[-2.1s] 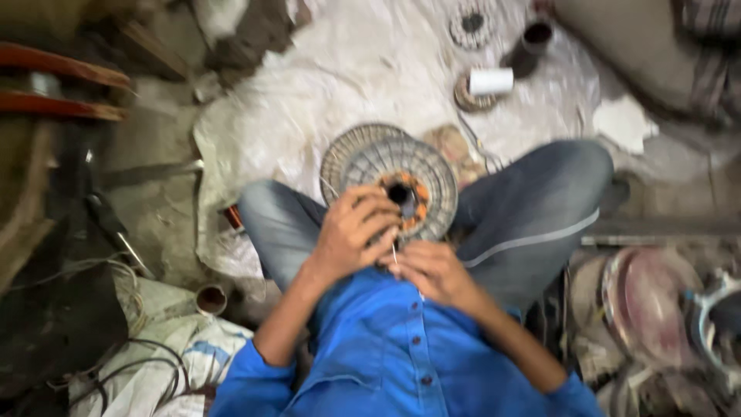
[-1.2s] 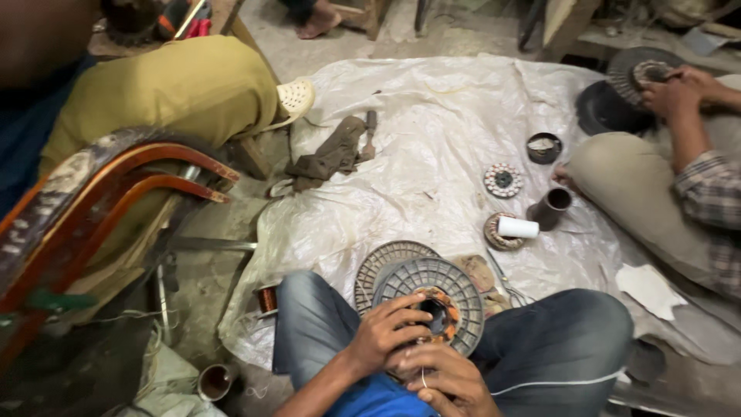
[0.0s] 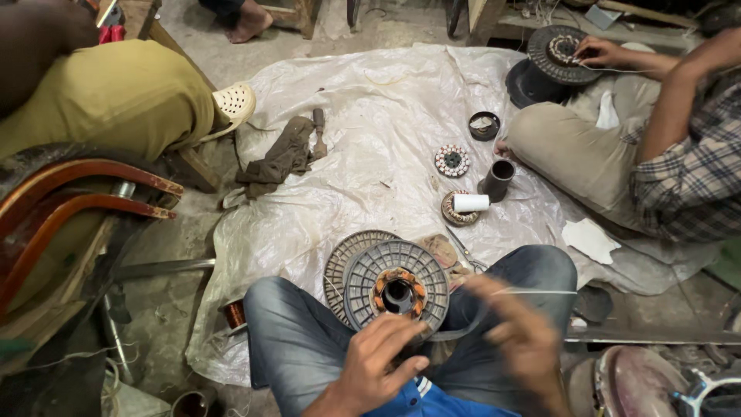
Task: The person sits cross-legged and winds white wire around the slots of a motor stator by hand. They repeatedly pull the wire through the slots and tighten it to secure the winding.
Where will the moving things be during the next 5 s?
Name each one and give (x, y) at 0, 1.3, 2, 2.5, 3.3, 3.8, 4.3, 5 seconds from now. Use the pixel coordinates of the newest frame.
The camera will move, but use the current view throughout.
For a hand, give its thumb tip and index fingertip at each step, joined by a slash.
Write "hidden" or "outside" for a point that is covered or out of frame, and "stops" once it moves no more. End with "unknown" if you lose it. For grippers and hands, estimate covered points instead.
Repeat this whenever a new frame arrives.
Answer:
white winding string: (475, 319) (466, 363) (411, 354) (405, 353) (404, 352) (402, 353) (403, 353) (376, 351)
left hand: (429, 365)/(421, 333) (437, 398)/(435, 391) (416, 352)/(419, 333) (395, 328)/(392, 319) (397, 328)/(391, 304) (396, 330)/(391, 305) (397, 336)/(403, 326) (411, 375)/(414, 351)
right hand: (499, 327)/(493, 286) (493, 313)/(468, 299) (417, 393)/(416, 384) (427, 332)/(425, 319) (428, 299)/(429, 296) (421, 297)/(422, 294) (405, 312)/(402, 295) outside/(387, 378)

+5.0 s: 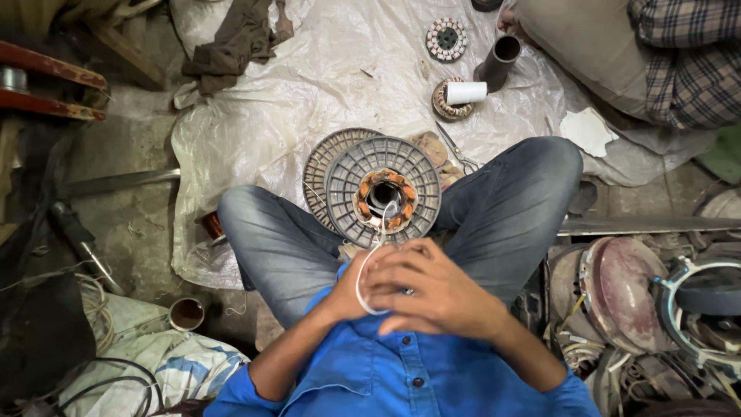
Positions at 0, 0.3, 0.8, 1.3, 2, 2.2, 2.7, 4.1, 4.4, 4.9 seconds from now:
white winding string: (366, 266) (366, 261) (437, 216) (398, 225) (460, 211) (496, 201) (470, 203) (386, 280) (430, 263) (435, 279)
left hand: (403, 287)/(406, 264) (390, 285)/(397, 280) (387, 272)/(396, 271) (387, 266)/(397, 260) (389, 261)/(388, 247) (394, 265)/(395, 249) (384, 240)/(389, 227) (389, 260)/(392, 249) (398, 287)/(406, 277) (393, 318)/(368, 310)
right hand: (388, 333)/(379, 296) (421, 290)/(413, 263) (581, 193)/(619, 178) (472, 200)/(479, 189) (549, 200)/(578, 183) (416, 239)/(425, 218) (526, 197)/(537, 186) (393, 313)/(394, 304) (433, 241)/(450, 239) (455, 228)/(461, 230)

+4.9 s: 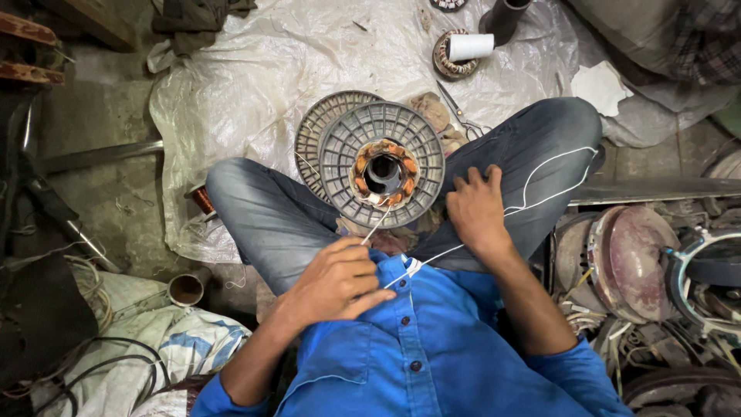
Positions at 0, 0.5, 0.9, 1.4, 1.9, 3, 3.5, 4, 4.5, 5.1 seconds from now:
white winding string: (434, 257) (424, 229) (508, 210) (489, 209) (499, 202) (503, 203) (515, 202) (359, 256) (362, 247) (412, 201)
left hand: (391, 301)/(366, 293) (362, 269)/(352, 259) (404, 257)/(399, 227) (392, 237)/(388, 228) (381, 221)/(376, 216) (391, 220)/(385, 192) (396, 244)/(391, 235) (400, 278)/(407, 251) (380, 306)/(400, 292) (341, 245)/(377, 249)
right hand: (455, 201)/(461, 203) (464, 192)/(460, 180) (422, 246)/(418, 229) (399, 245)/(400, 222) (410, 185)/(413, 179) (397, 196)/(398, 186) (408, 218)/(403, 185) (401, 346)/(393, 321) (422, 249)/(419, 244) (436, 223)/(449, 189)

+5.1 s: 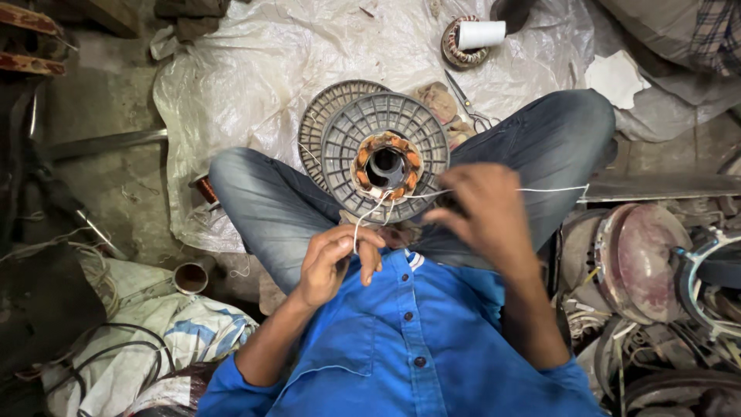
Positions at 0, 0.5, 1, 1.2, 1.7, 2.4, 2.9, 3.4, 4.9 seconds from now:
white winding string: (417, 196) (457, 196) (470, 183) (410, 190) (404, 184) (408, 182) (399, 176) (385, 163) (411, 235)
left hand: (344, 239)/(380, 244) (364, 253)/(379, 251) (363, 206)/(370, 192) (363, 174)/(353, 134) (379, 211)/(377, 185) (380, 194)/(374, 186) (377, 186)/(372, 176) (387, 207)/(375, 189) (392, 209)/(384, 187)
right hand: (441, 218)/(455, 184) (627, 146)/(651, 134) (394, 224)/(391, 211) (398, 220)/(404, 211) (395, 227)/(398, 217) (406, 212)/(407, 202) (391, 206)/(389, 195) (387, 181)/(392, 173) (429, 260)/(440, 221)

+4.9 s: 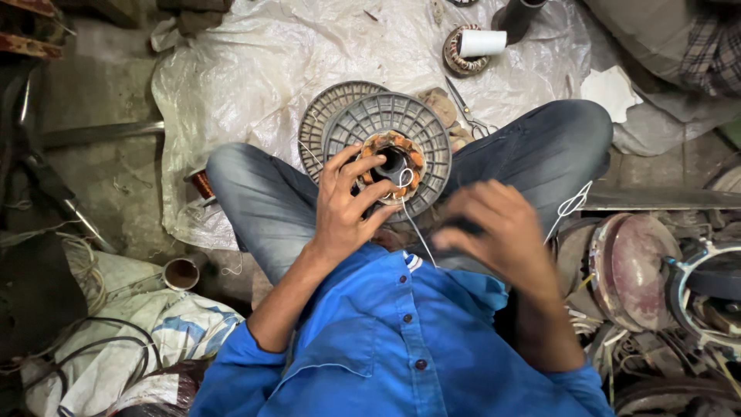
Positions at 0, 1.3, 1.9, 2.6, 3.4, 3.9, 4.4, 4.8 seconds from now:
white winding string: (419, 235) (438, 237) (382, 238) (390, 244) (465, 199) (401, 228) (401, 196) (369, 206)
left hand: (398, 210)/(392, 188) (391, 207)/(386, 188) (385, 201)/(386, 184) (399, 214)/(398, 205) (393, 239)/(391, 229) (354, 255)/(360, 255) (375, 242)/(360, 202) (263, 232)/(281, 235)
right hand: (436, 260)/(448, 222) (384, 262)/(380, 258) (383, 287)/(378, 277) (397, 296)/(398, 282) (539, 159)/(541, 164) (449, 214)/(457, 210) (428, 230)/(436, 228) (462, 195)/(462, 182)

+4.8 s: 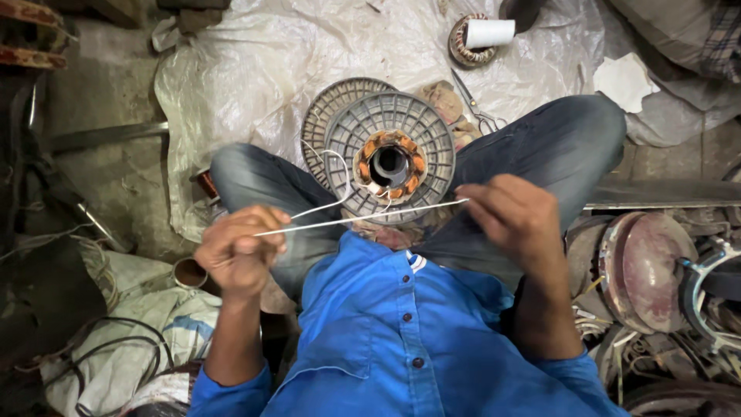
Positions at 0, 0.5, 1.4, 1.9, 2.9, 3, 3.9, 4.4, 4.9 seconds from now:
white winding string: (365, 217) (436, 270) (387, 201) (389, 199) (384, 198) (384, 197) (384, 220) (377, 226) (404, 192)
left hand: (256, 246)/(275, 246) (370, 299)/(357, 278) (393, 227)/(390, 213) (383, 211)/(383, 211) (382, 208)/(374, 175) (381, 208)/(374, 174) (396, 240)/(398, 233) (387, 269)/(397, 269) (382, 261)/(393, 261)
right hand: (462, 203)/(461, 190) (503, 180)/(504, 172) (401, 230)/(402, 202) (448, 189)/(447, 187) (420, 176)/(425, 173) (413, 177)/(418, 173) (392, 332)/(373, 307) (434, 241)/(426, 237) (500, 182)/(527, 156)

